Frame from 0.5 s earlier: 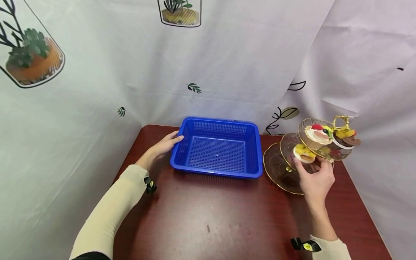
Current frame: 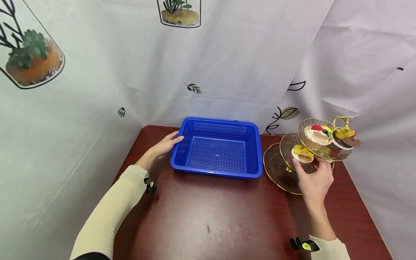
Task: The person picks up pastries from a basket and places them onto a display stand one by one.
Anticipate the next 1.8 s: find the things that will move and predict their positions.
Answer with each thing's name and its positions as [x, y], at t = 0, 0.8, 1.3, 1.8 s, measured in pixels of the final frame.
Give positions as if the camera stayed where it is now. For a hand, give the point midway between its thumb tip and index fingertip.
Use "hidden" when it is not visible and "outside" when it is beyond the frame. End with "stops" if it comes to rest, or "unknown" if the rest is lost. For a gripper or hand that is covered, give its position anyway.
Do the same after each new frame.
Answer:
right hand: [304, 158] [305, 162] [312, 164] [314, 166]

